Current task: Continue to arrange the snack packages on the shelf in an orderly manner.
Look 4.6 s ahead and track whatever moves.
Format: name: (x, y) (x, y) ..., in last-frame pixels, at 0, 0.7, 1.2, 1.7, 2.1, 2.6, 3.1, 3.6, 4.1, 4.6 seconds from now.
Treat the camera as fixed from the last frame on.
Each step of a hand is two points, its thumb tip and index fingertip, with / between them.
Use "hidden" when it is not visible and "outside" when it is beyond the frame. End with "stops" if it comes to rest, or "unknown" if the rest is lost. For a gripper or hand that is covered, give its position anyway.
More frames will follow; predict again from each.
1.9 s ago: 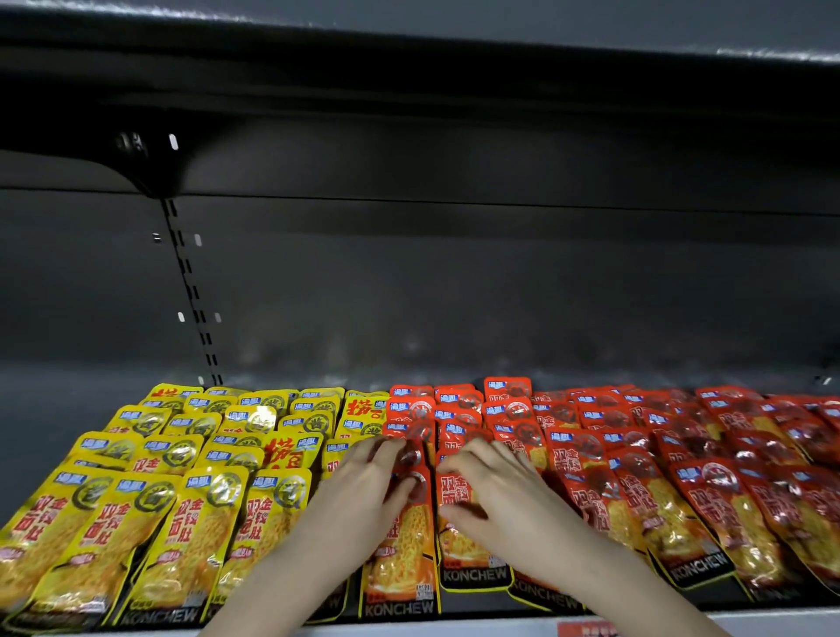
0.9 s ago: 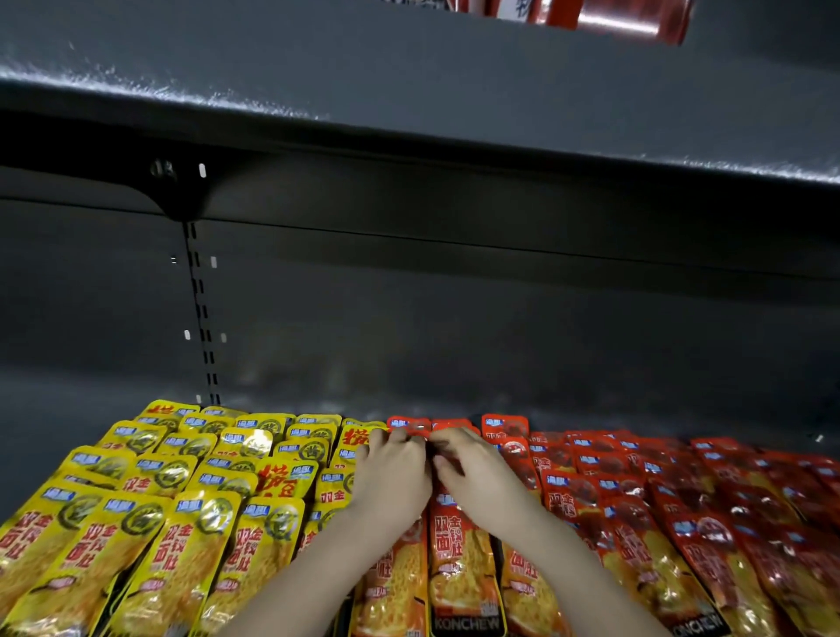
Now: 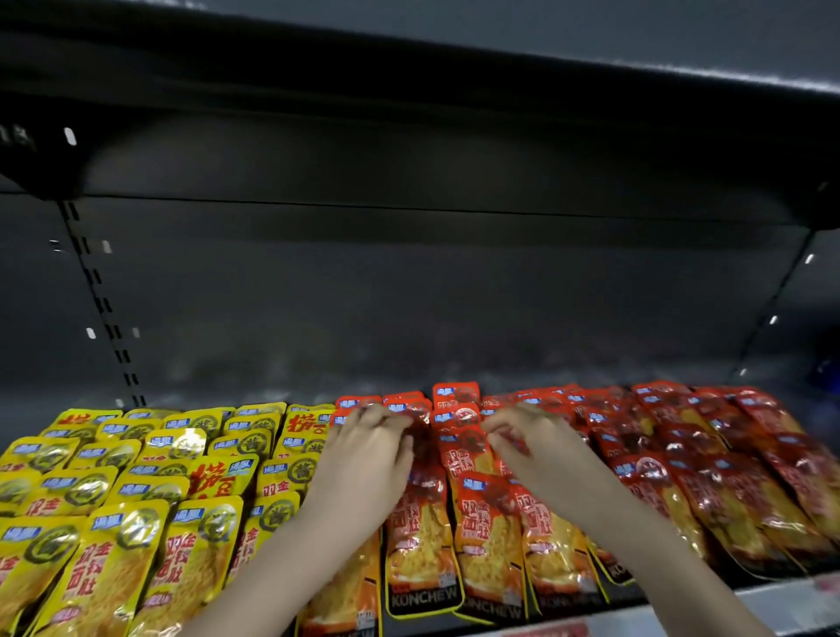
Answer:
left hand: (413, 429)/(414, 404) (481, 474)/(465, 451) (450, 444)/(435, 438) (525, 506)/(490, 440) (540, 534)/(514, 494) (572, 576)/(566, 535) (604, 545)/(593, 514) (658, 566)/(646, 513) (622, 436)/(616, 419) (611, 423)/(586, 402)
right hand: (486, 429)/(475, 426) (478, 521)/(479, 455) (486, 520)/(480, 433) (545, 532)/(527, 460) (554, 524)/(546, 480) (581, 555)/(581, 497) (630, 503)/(641, 457) (652, 451)/(647, 419) (646, 421)/(634, 403) (626, 411)/(613, 396)

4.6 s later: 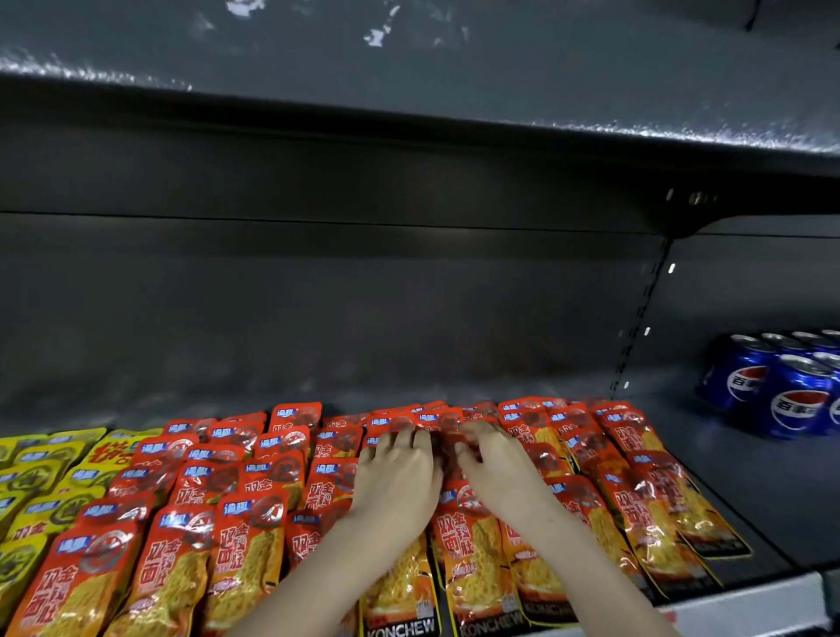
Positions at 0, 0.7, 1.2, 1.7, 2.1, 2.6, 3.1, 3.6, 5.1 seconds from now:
red KONCHEW snack packet: (596, 525) (596, 525) (596, 525) (596, 525) (596, 525) (596, 525) (596, 525) (596, 525) (557, 476)
left hand: (438, 447)/(427, 423) (431, 434)/(424, 418) (430, 427)/(423, 412) (497, 454)/(493, 412) (553, 598)/(534, 483) (561, 596)/(528, 476) (580, 565)/(542, 474) (589, 559)/(556, 484) (523, 408)/(530, 416)
right hand: (459, 433)/(456, 416) (448, 417)/(444, 401) (449, 411)/(447, 394) (548, 432)/(532, 422) (543, 528)/(527, 484) (557, 524)/(551, 474) (611, 505)/(624, 466) (612, 513)/(620, 470) (543, 477)/(562, 446)

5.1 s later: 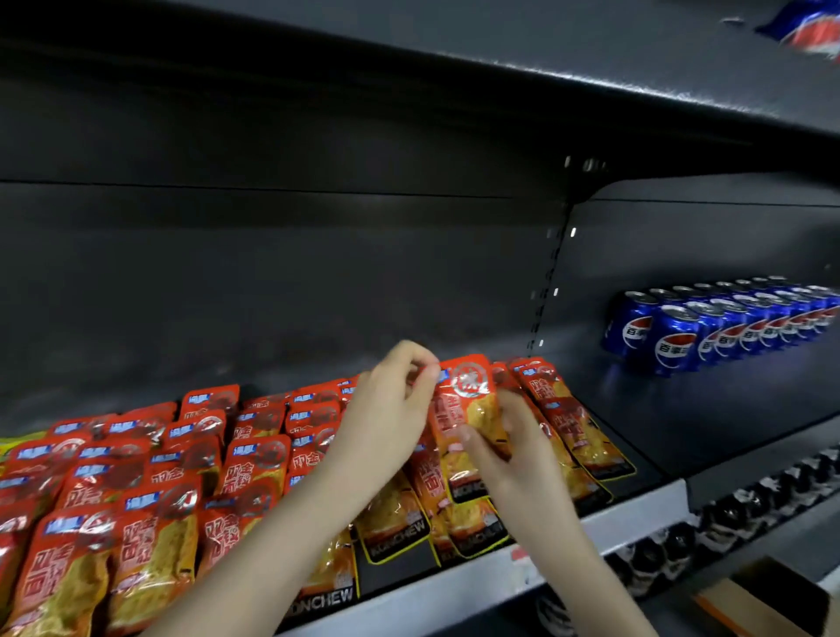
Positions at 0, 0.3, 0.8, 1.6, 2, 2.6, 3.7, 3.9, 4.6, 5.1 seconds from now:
red KONCHEW snack packet: (467, 423) (519, 453) (505, 466) (494, 472) (500, 469) (490, 446) (492, 459) (489, 457) (485, 419) (481, 422)
left hand: (436, 365)/(442, 372) (462, 408)/(466, 397) (467, 413)/(461, 402) (455, 415)/(465, 413) (451, 393)/(464, 390) (445, 391)/(445, 375) (450, 412)/(453, 411) (456, 406)/(448, 387) (524, 453)/(525, 441) (525, 502)/(529, 468)
right hand: (457, 427)/(474, 398) (511, 445)/(526, 410) (497, 465)/(511, 431) (477, 429)/(471, 414) (474, 423)/(468, 412) (463, 392)/(457, 388) (477, 483)/(483, 445) (476, 500)/(491, 458) (533, 457)/(533, 422) (543, 448)/(525, 422)

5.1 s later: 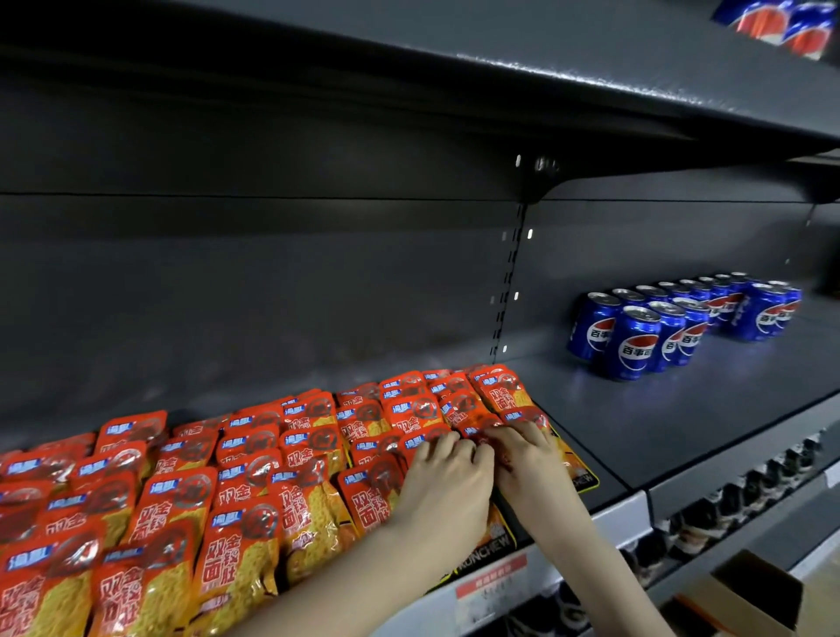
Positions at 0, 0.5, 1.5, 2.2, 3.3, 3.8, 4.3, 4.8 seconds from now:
red KONCHEW snack packet: (423, 445) (423, 492) stops
left hand: (478, 527)/(482, 488) (533, 506)/(514, 478) (306, 484)/(313, 451) (295, 492)/(276, 436) (244, 625)/(230, 509) outside/(128, 635) (168, 585)/(145, 498) (162, 592)/(162, 499)
right hand: (499, 465)/(482, 436) (526, 462)/(544, 431) (392, 467)/(376, 446) (306, 491)/(315, 439) (249, 536)/(249, 471) outside/(255, 557) (180, 492)/(186, 459) (186, 515)/(180, 481)

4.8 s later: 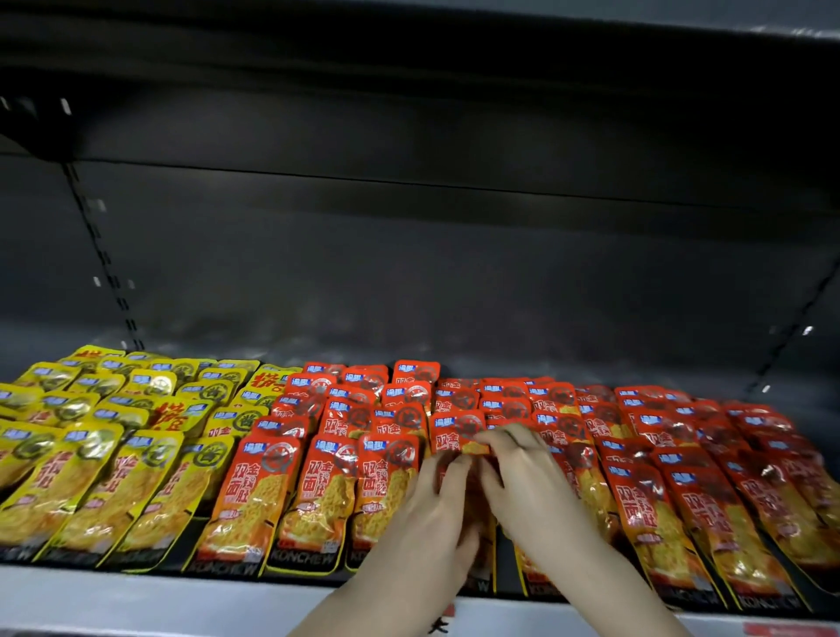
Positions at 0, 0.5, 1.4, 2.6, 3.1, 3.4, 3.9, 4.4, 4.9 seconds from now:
left hand: (475, 503)/(478, 433) (369, 516)/(357, 494) (416, 392)/(412, 367) (560, 564)/(547, 449) (542, 555)/(534, 445) (645, 546)/(622, 445) (675, 562)/(648, 459) (701, 574)/(684, 467) (788, 576)/(697, 517)
right hand: (478, 451)/(469, 423) (380, 523)/(373, 466) (436, 391)/(431, 375) (578, 496)/(556, 442) (574, 512)/(561, 447) (651, 506)/(645, 458) (681, 518)/(664, 468) (699, 536)/(696, 481) (747, 508)/(742, 462)

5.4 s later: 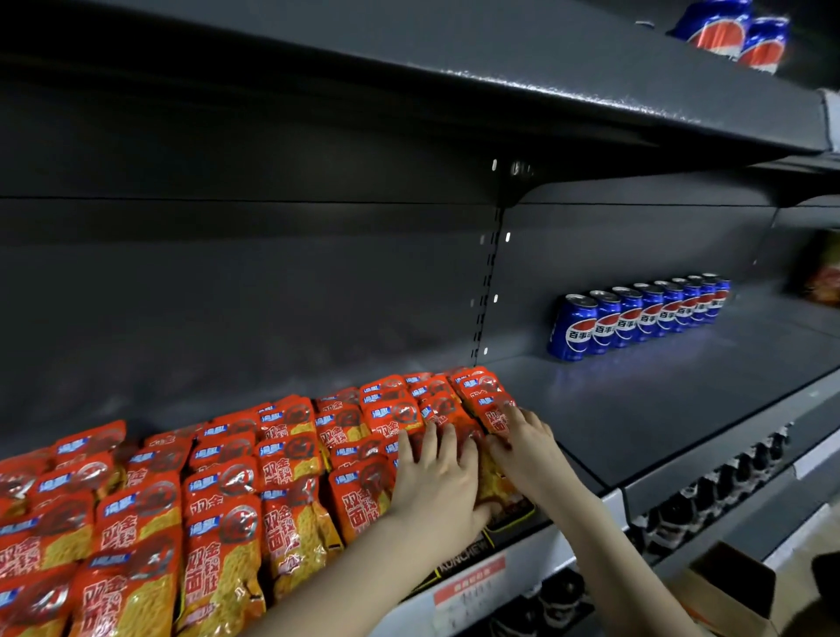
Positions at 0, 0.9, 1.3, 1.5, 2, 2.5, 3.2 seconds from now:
left hand: (495, 497)/(469, 424) (421, 483)/(396, 423) (150, 612)/(133, 549) outside outside/(0, 599) outside outside
right hand: (489, 437)/(498, 402) (413, 441)/(407, 412) (166, 573)/(163, 511) outside/(53, 555) outside/(51, 564) outside/(5, 538) outside

